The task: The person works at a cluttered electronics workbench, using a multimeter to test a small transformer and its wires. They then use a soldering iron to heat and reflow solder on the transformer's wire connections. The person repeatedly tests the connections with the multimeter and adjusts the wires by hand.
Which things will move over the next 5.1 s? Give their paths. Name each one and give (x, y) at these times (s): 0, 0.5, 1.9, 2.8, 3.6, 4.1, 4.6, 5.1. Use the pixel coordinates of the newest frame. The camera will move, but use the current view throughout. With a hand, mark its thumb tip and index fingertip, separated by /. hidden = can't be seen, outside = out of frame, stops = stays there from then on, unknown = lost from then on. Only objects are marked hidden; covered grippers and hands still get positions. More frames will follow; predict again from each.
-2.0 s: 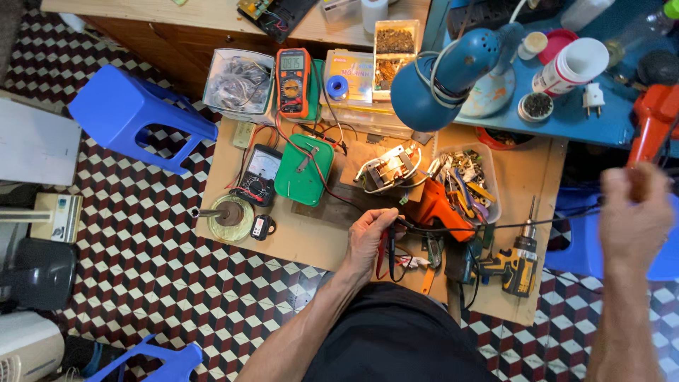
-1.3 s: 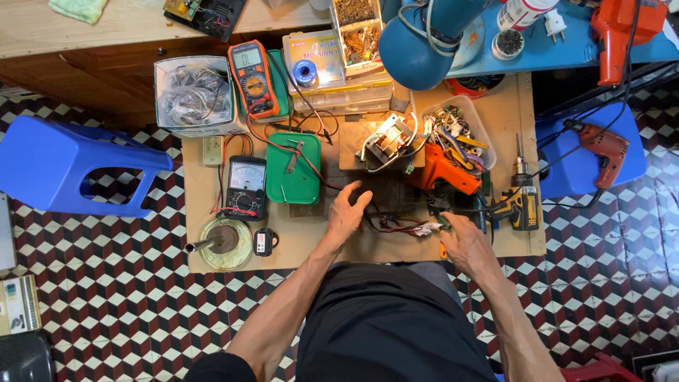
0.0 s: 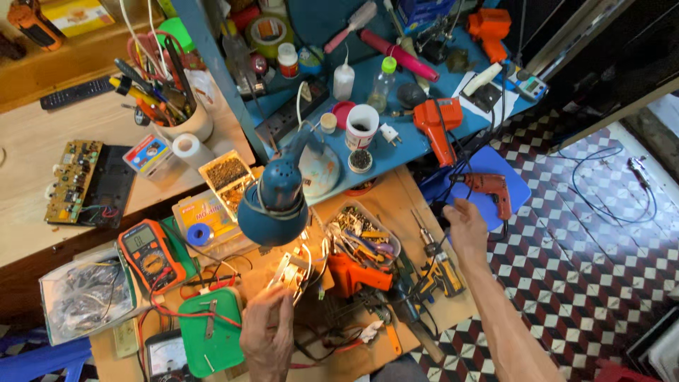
left hand: (294, 299)/(281, 288) (363, 262)/(360, 261) (236, 332)/(238, 325) (300, 301)/(265, 277) (265, 281)/(269, 279) (259, 281)/(241, 275) (292, 249)/(281, 249) (282, 238)/(281, 237)
right hand: (446, 211)/(454, 204) (454, 144)/(443, 147) (433, 188)/(431, 184) (318, 290)/(330, 284) (337, 267)/(338, 262) (346, 259)/(347, 254) (343, 253)/(344, 249) (345, 251)/(346, 242)

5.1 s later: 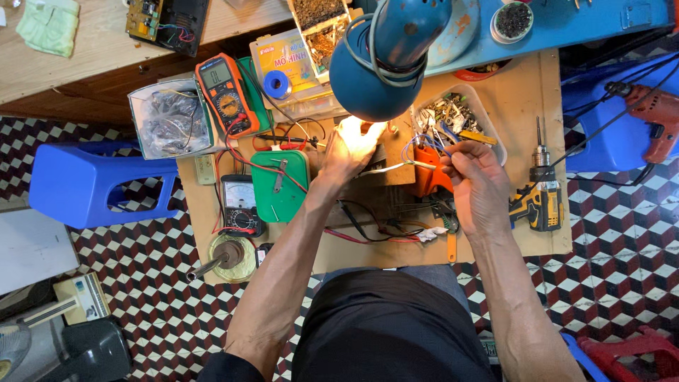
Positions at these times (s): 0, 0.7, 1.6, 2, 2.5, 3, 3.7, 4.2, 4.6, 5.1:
red multimeter probe: (341, 236) (353, 244) (352, 257) (359, 239) (502, 262) (489, 216) (453, 167) (448, 163) (485, 124) (453, 149)
black multimeter probe: (351, 216) (351, 216) (349, 236) (367, 221) (498, 242) (495, 183) (451, 153) (448, 145) (490, 108) (457, 130)
left hand: (381, 120)/(378, 119) (347, 239)/(345, 232) (339, 250)/(338, 256) (362, 246)/(361, 245) (432, 204)/(424, 192) (420, 157)/(415, 154) (421, 171)/(428, 156) (425, 178)/(426, 159) (424, 183)/(416, 184) (414, 151)/(421, 144)
right hand: (459, 157)/(462, 146) (456, 179)/(452, 166) (361, 251)/(368, 238) (374, 246)/(370, 241) (510, 243)/(495, 245) (496, 201)/(482, 199) (457, 141)/(438, 151) (445, 137)/(435, 144) (468, 135)/(472, 127) (433, 150)/(439, 142)

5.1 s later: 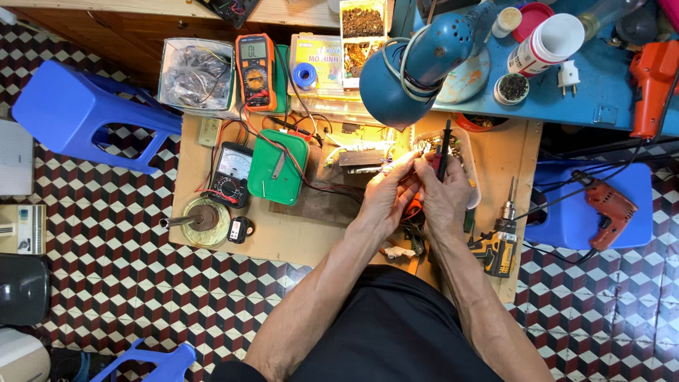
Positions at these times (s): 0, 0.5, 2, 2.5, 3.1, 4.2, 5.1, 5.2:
red multimeter probe: (437, 168) (440, 183) (414, 188) (415, 202) hidden (404, 199) (405, 204) (405, 205)
black multimeter probe: (445, 151) (448, 147) (422, 176) (421, 188) (420, 186) (410, 176) stops
left hand: (405, 160)/(412, 158) (400, 161)/(407, 160) (397, 175)/(402, 158) (405, 186)/(407, 162) (402, 185)/(405, 175) (395, 189)/(397, 180) (391, 190)/(395, 176) (390, 188)/(394, 176)
right hand: (421, 162)/(427, 158) (445, 160)/(435, 163) (418, 189)/(411, 192) (414, 201)/(411, 191) (410, 198)/(411, 188) (407, 190)/(405, 191) (399, 185)/(398, 193) (399, 185)/(398, 192)

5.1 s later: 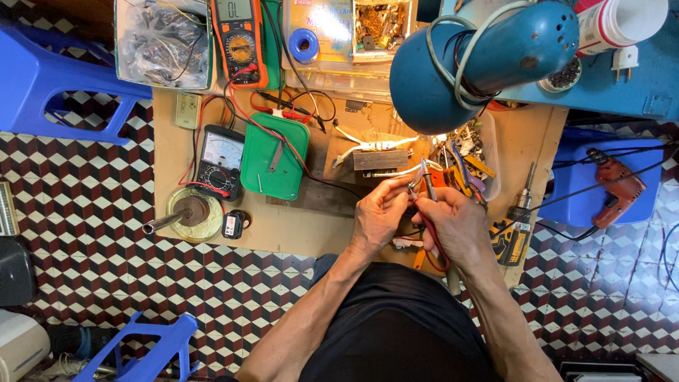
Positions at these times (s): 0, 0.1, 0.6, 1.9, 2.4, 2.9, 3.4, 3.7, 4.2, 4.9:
red multimeter probe: (426, 221) (427, 223) (429, 229) (413, 224) (406, 230) (405, 238) (395, 235) (388, 237) (384, 233) (381, 204)
black multimeter probe: (430, 186) (430, 186) (436, 190) (473, 212) (455, 227) (453, 204) (448, 208) (444, 212) (438, 204) (452, 191)
left hand: (406, 195)/(411, 177) (406, 193)/(409, 175) (412, 202)/(412, 187) (405, 199)/(407, 184) (402, 202)/(410, 186) (404, 208)/(409, 190) (400, 210)/(405, 190) (396, 209)/(410, 191) (398, 209)/(401, 187) (402, 194)/(404, 182)
right hand: (421, 200)/(417, 205) (421, 200)/(417, 204) (427, 206)/(423, 206) (467, 231)/(471, 193) (447, 219)/(457, 202) (449, 204)/(436, 196) (435, 210)/(432, 200) (424, 214)/(421, 204) (419, 205)/(421, 184) (421, 191)/(417, 176)

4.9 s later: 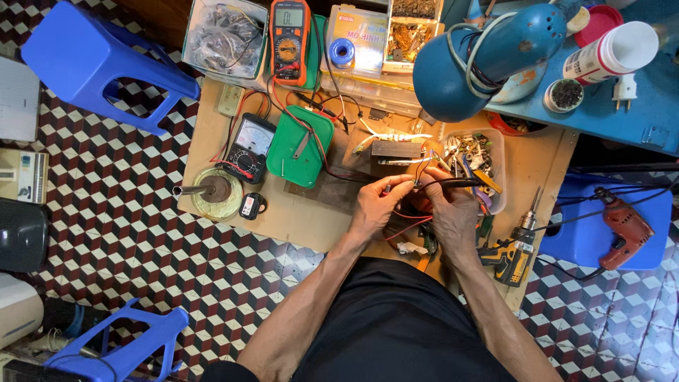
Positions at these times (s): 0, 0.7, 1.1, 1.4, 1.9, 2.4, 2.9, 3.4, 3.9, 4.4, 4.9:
red multimeter probe: (388, 194) (394, 181) (395, 181) (389, 188) (388, 187) (390, 182) (391, 179) (398, 176) (399, 184) (398, 191) hidden
black multimeter probe: (454, 184) (431, 187) (437, 184) (440, 183) (440, 183) (438, 182) (438, 182) (435, 182) (427, 188) (426, 188) (424, 182)
left hand: (409, 185)/(412, 178) (408, 175)/(409, 178) (407, 177)/(405, 173) (388, 185)/(394, 177) (389, 182)/(391, 184) (406, 178)/(405, 172) (406, 175)/(404, 171) (409, 171)/(408, 172) (405, 174)/(406, 174) (402, 175)/(404, 176) (400, 172)/(403, 178)
right hand: (426, 179)/(424, 170) (418, 188)/(420, 176) (419, 185)/(419, 176) (423, 181)/(422, 173) (423, 180)/(420, 173) (420, 183)/(421, 173) (419, 183)/(421, 174) (418, 183)/(421, 174) (416, 188)/(416, 177) (414, 188)/(415, 178) (410, 193)/(408, 179)

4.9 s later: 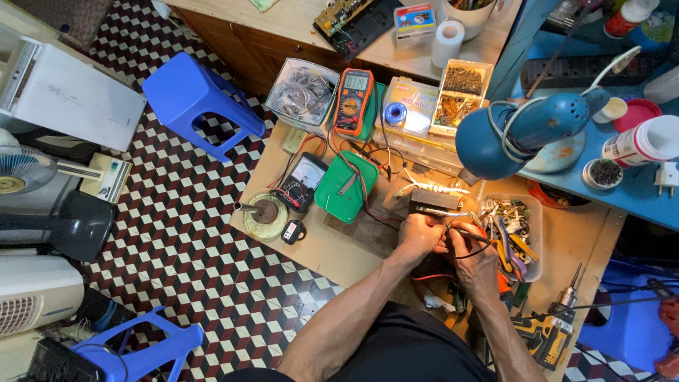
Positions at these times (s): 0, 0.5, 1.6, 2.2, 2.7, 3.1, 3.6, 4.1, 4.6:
red multimeter probe: hidden hidden (441, 241) (438, 241) (439, 255) (418, 252) (361, 240) (374, 200) (388, 198)
black multimeter probe: (467, 233) (470, 233) (478, 235) (477, 236) (479, 244) (511, 267) (511, 249) (478, 250) (459, 255)
left hand: (443, 224)/(445, 230) (448, 224)/(450, 227) (451, 226)/(451, 221) (450, 224)/(448, 221) (454, 231)/(456, 233) (429, 237)/(432, 241) (370, 222)/(377, 226) (389, 203)/(390, 189) (406, 199)/(405, 197)
right hand: (451, 242)/(452, 228) (458, 235)/(461, 227) (465, 236)/(467, 228) (466, 236)/(467, 228) (467, 244)/(465, 235) (495, 260)/(496, 253) (493, 237)/(495, 226) (467, 240)/(472, 233) (448, 244)/(454, 239)

